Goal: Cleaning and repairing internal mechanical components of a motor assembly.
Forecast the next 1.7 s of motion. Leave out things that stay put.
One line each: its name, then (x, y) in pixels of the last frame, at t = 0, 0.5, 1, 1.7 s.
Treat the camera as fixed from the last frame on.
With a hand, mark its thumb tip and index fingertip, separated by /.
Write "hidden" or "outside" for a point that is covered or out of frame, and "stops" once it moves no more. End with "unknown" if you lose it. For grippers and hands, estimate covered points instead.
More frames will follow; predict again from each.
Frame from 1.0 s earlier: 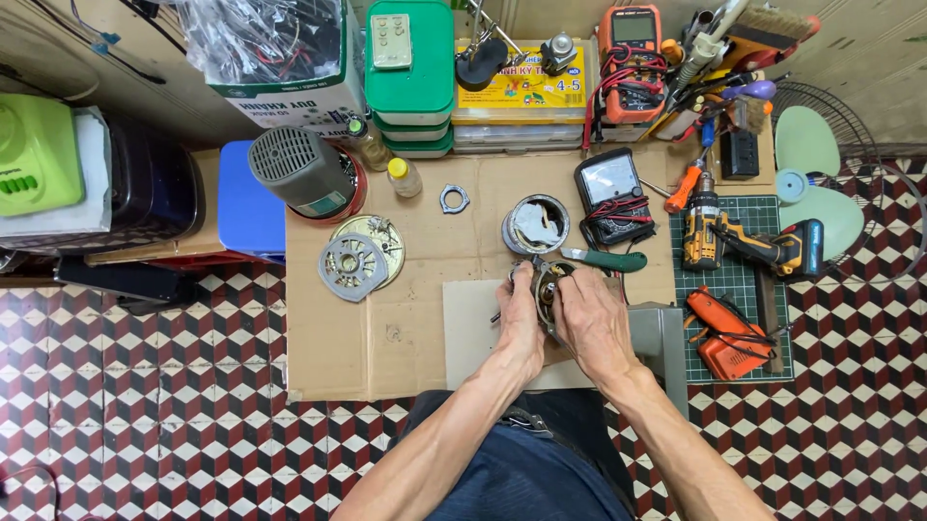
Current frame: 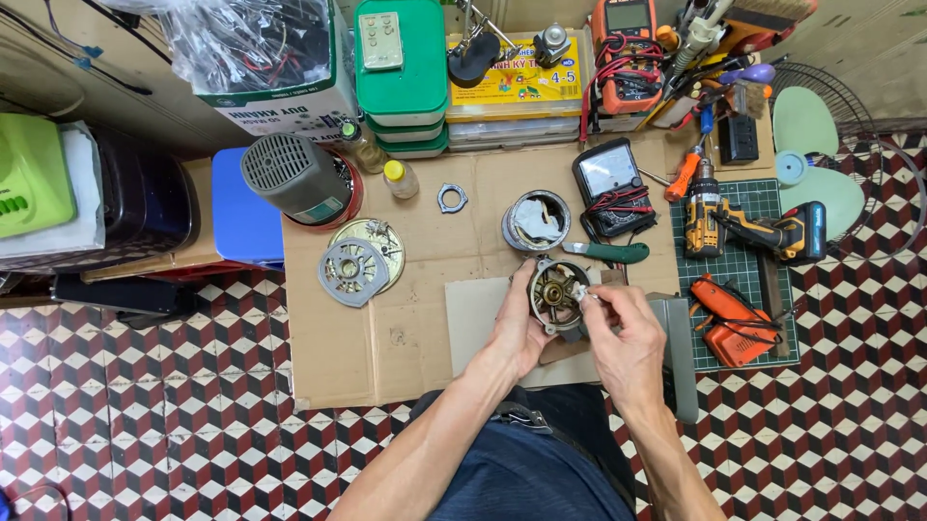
small white cleaning wipe: (581, 292) hidden hidden (601, 326)
left hand: (526, 263)/(555, 270) (535, 260)/(532, 271) (544, 269)/(526, 265) (513, 263)/(549, 263)
right hand: (588, 301)/(590, 292) (565, 296)/(568, 288) (568, 295)/(572, 300) (603, 324)/(602, 327)

